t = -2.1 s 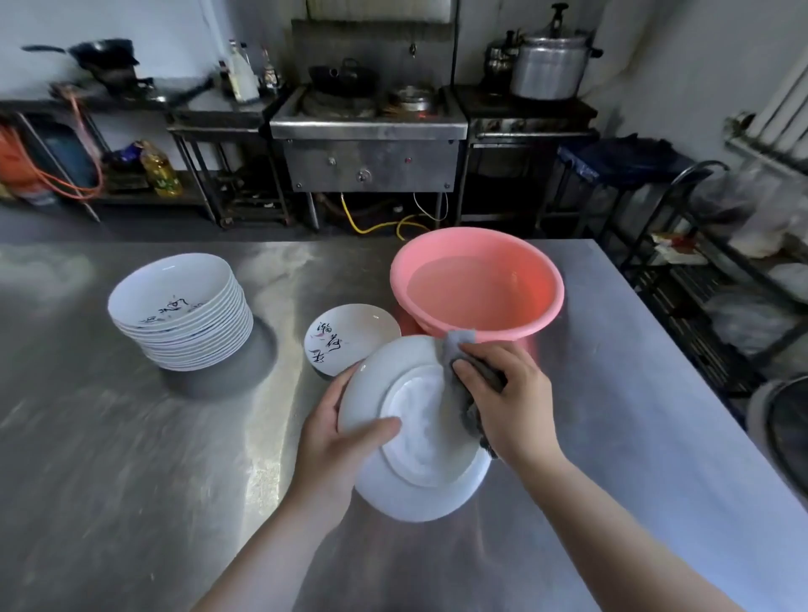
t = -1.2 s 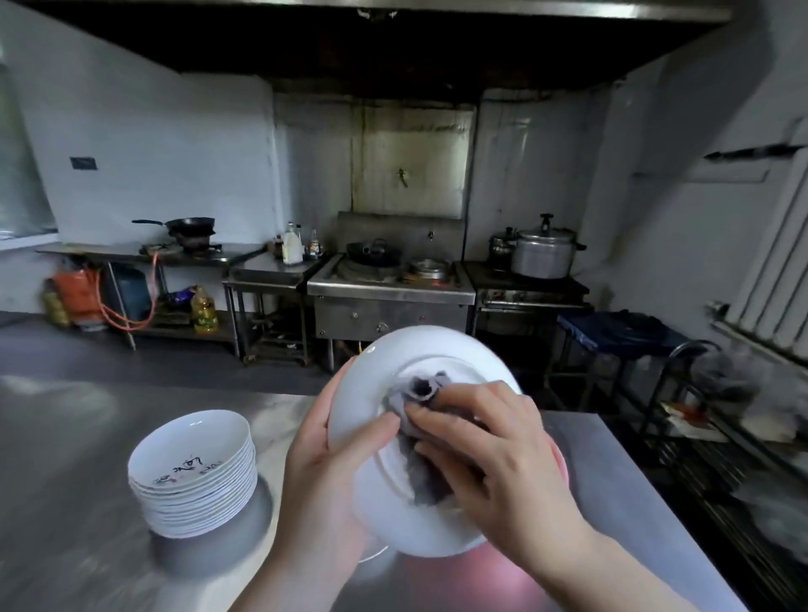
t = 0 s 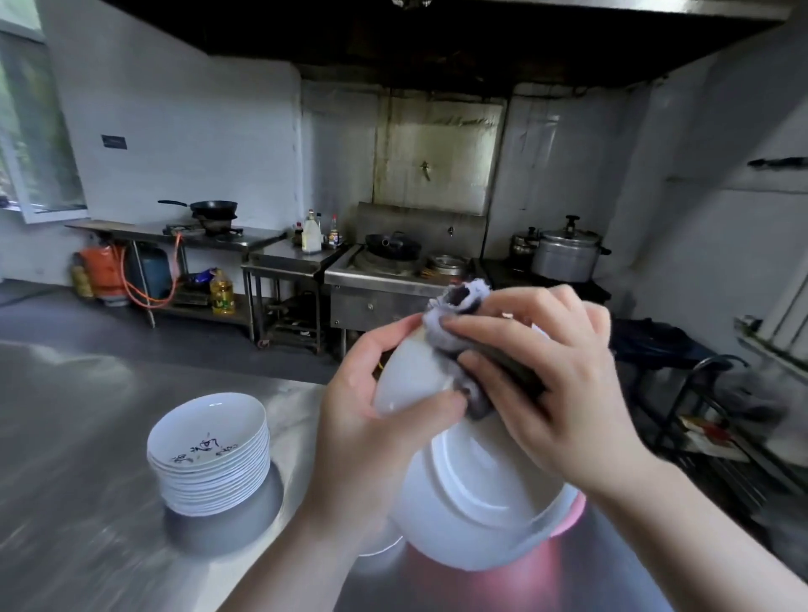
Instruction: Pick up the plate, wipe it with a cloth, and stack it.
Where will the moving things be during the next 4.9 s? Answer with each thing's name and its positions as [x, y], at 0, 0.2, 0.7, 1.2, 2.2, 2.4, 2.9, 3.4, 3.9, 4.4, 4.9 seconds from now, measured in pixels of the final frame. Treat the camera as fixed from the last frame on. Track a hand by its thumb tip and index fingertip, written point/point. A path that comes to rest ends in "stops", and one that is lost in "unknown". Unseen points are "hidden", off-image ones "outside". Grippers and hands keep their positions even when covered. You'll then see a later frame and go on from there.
white plate with calligraphy: [473, 444] [470, 433] [469, 396] [462, 343] [507, 424] [468, 390] [456, 383] [444, 445] [447, 448] [457, 434] [403, 501]
gray cloth: [465, 338] [498, 326] [517, 324] [506, 380] [473, 315] [535, 306] [475, 384] [513, 421] [528, 476] [539, 464] [478, 532]
left hand: [466, 409]/[434, 321] [455, 402]/[431, 322] [459, 378]/[405, 313] [423, 332]/[372, 297] [475, 401]/[455, 313] [453, 386]/[408, 303] [419, 370]/[379, 313] [441, 451]/[439, 404] [447, 489]/[467, 460] [463, 518]/[408, 424] [362, 539]/[365, 478]
right hand: [469, 342]/[449, 320] [488, 326]/[473, 304] [516, 326]/[507, 299] [508, 390]/[505, 357] [494, 316]/[487, 289] [538, 317]/[539, 279] [476, 403]/[464, 364] [510, 422]/[512, 386] [505, 439]/[499, 429] [529, 444]/[526, 417] [474, 521]/[458, 499]

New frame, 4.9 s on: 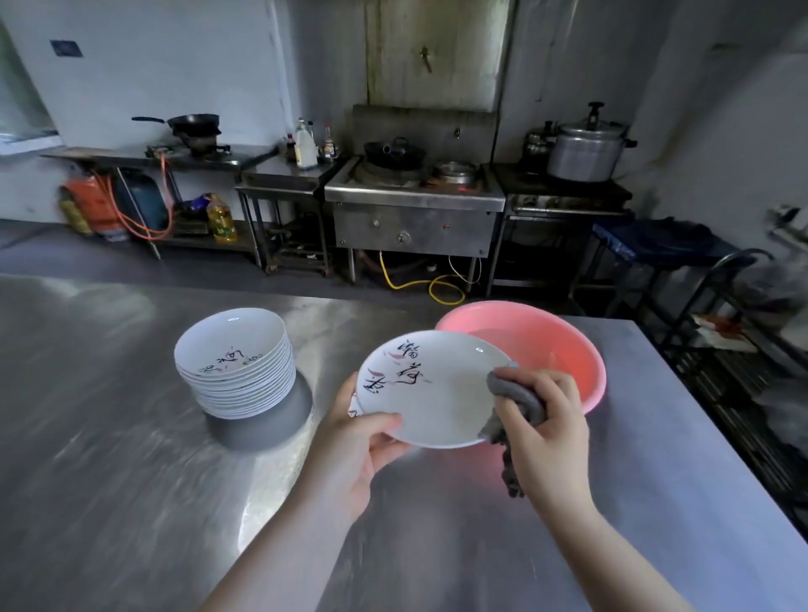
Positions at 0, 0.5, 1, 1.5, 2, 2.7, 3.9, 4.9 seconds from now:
white plate with calligraphy: [436, 389] [373, 412] [381, 407] [387, 402] stops
white plate with calligraphy: [230, 342] [230, 342] [230, 342] [230, 342] [230, 342] [230, 342] [229, 332] [482, 594]
gray cloth: [514, 411] [452, 427] [437, 419] [426, 419] [388, 410] [296, 387] [305, 395] [531, 590]
left hand: [398, 424]/[395, 370] [350, 443]/[337, 390] [369, 423]/[349, 386] [379, 442]/[365, 400] [325, 428]/[305, 388] [212, 360]/[178, 358] [193, 357]/[179, 335] [430, 596]/[429, 552]
right hand: [508, 403]/[493, 383] [448, 418]/[435, 401] [435, 415]/[421, 398] [424, 414]/[414, 397] [385, 417]/[375, 395] [289, 400]/[280, 381] [297, 407]/[289, 386] [521, 580]/[526, 557]

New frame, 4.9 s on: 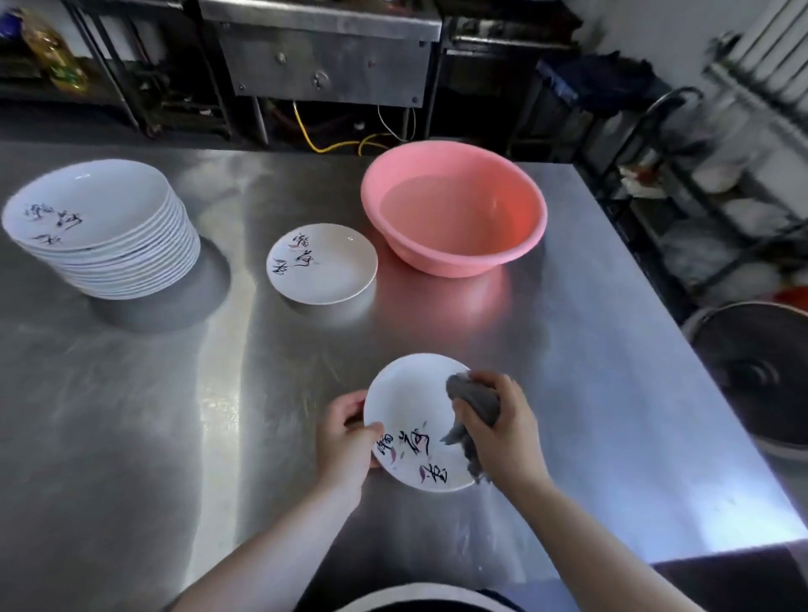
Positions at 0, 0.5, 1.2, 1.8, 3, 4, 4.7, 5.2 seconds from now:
white plate with calligraphy: [427, 421] [429, 432] [427, 437] [433, 444] [433, 435] [433, 435] [430, 401] [419, 389]
gray cloth: [472, 410] [423, 400] [445, 369] [440, 387] [414, 386] [414, 381] [449, 363] [455, 403]
left hand: [378, 431]/[374, 397] [383, 432]/[379, 400] [375, 425]/[368, 399] [373, 428]/[376, 409] [396, 385]/[393, 380] [392, 390]/[386, 384] [381, 367]/[373, 371] [362, 383]/[358, 388]
right hand: [462, 404]/[468, 385] [426, 404]/[414, 398] [452, 384]/[438, 371] [449, 409]/[437, 405] [426, 398]/[413, 394] [427, 392]/[414, 388] [456, 373]/[444, 366] [458, 411]/[444, 405]

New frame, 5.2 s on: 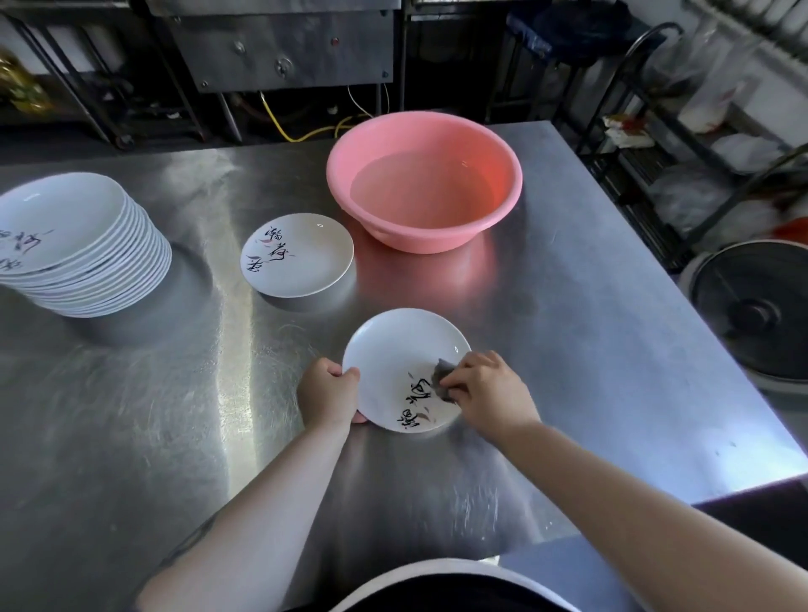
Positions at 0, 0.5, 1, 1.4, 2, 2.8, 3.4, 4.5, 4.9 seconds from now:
white plate with calligraphy: [408, 370] [411, 368] [414, 367] [417, 342] [377, 324] [368, 243] [376, 281] [376, 65] [313, 104]
gray cloth: [444, 379] [430, 386] [434, 386] [468, 305] [437, 262] [413, 173] [386, 159] [410, 144] [420, 132]
left hand: [350, 370]/[346, 376] [367, 406]/[360, 395] [396, 433]/[401, 406] [405, 333]/[396, 336] [370, 339]/[364, 286] [324, 237]/[304, 179] [362, 244]/[329, 145] [308, 52]/outside [206, 103]/[164, 66]
right hand: [448, 386]/[434, 382] [440, 395]/[425, 391] [440, 394]/[428, 389] [469, 307]/[456, 291] [438, 267]/[425, 248] [425, 210]/[403, 183] [393, 166]/[362, 134] [419, 174]/[383, 116] [441, 165]/[406, 108]

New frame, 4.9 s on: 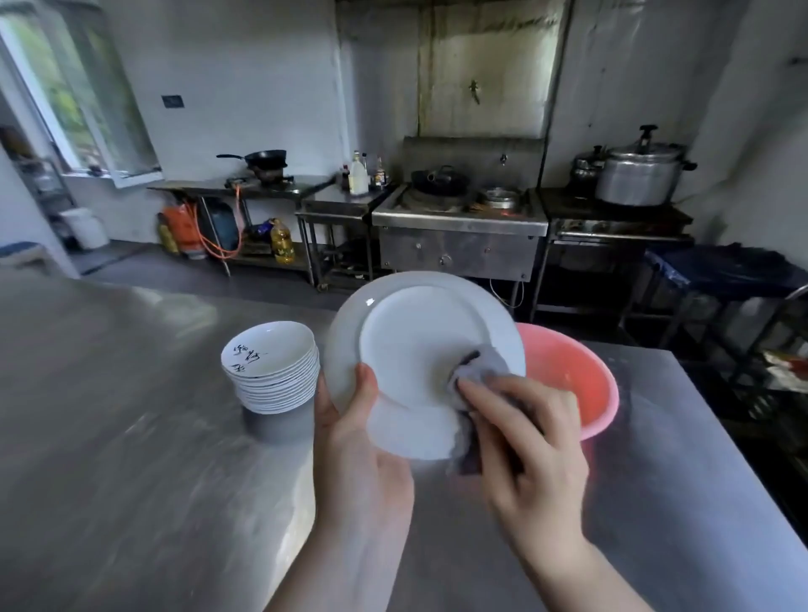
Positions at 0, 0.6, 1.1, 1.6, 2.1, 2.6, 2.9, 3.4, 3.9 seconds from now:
white plate with calligraphy: [424, 365] [263, 394] [240, 422] [297, 456] [362, 394] [380, 432] [367, 407] [378, 427] [366, 455]
gray cloth: [476, 391] [362, 346] [282, 350] [324, 379] [401, 420] [417, 384] [426, 400] [442, 394] [431, 380]
left hand: [376, 366]/[367, 333] [231, 392]/[247, 335] [231, 407]/[255, 357] [285, 431]/[312, 371] [310, 385]/[331, 354] [338, 414]/[363, 382] [317, 392]/[346, 363] [332, 413]/[355, 378] [345, 432]/[366, 399]
right hand: [486, 411]/[470, 379] [364, 329]/[343, 304] [292, 351]/[278, 334] [339, 373]/[322, 353] [411, 435]/[399, 404] [420, 386]/[409, 357] [432, 411]/[413, 381] [451, 394]/[439, 365] [440, 370]/[423, 347]

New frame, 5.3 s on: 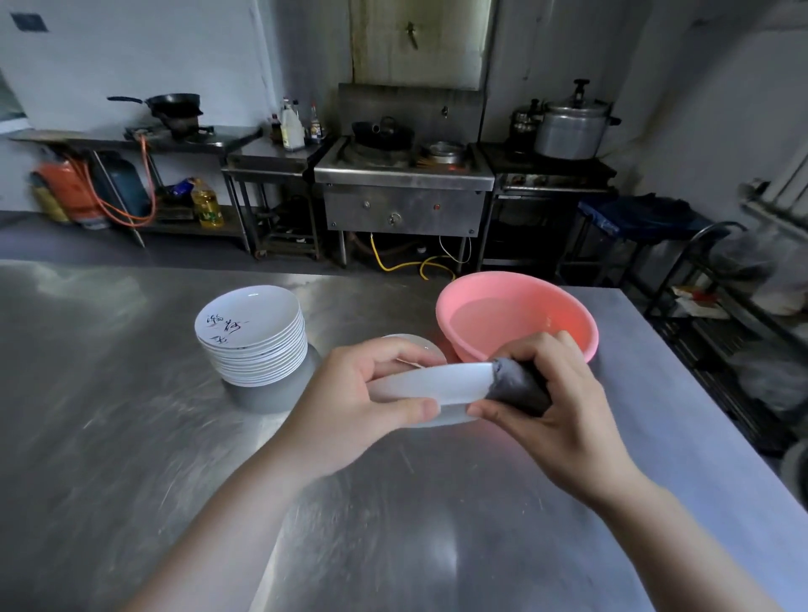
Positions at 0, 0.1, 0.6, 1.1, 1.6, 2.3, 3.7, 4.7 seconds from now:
white plate with calligraphy: [442, 392] [445, 376] [451, 388] [398, 387] [389, 348] [397, 341] [366, 343] [366, 343]
gray cloth: [516, 385] [525, 380] [522, 427] [467, 423] [460, 386] [456, 396] [325, 371] [348, 382]
left hand: [437, 411]/[446, 372] [452, 404]/[439, 338] [430, 395]/[386, 347] [397, 428]/[352, 369] [385, 384]/[356, 343] [397, 397]/[376, 345] [215, 335]/[201, 350] [211, 341]/[193, 322]
right hand: [465, 404]/[496, 370] [475, 391]/[504, 362] [484, 412]/[504, 397] [438, 421]/[451, 397] [438, 385]/[447, 367] [432, 394]/[444, 377] [307, 380]/[313, 360] [329, 390]/[336, 370]

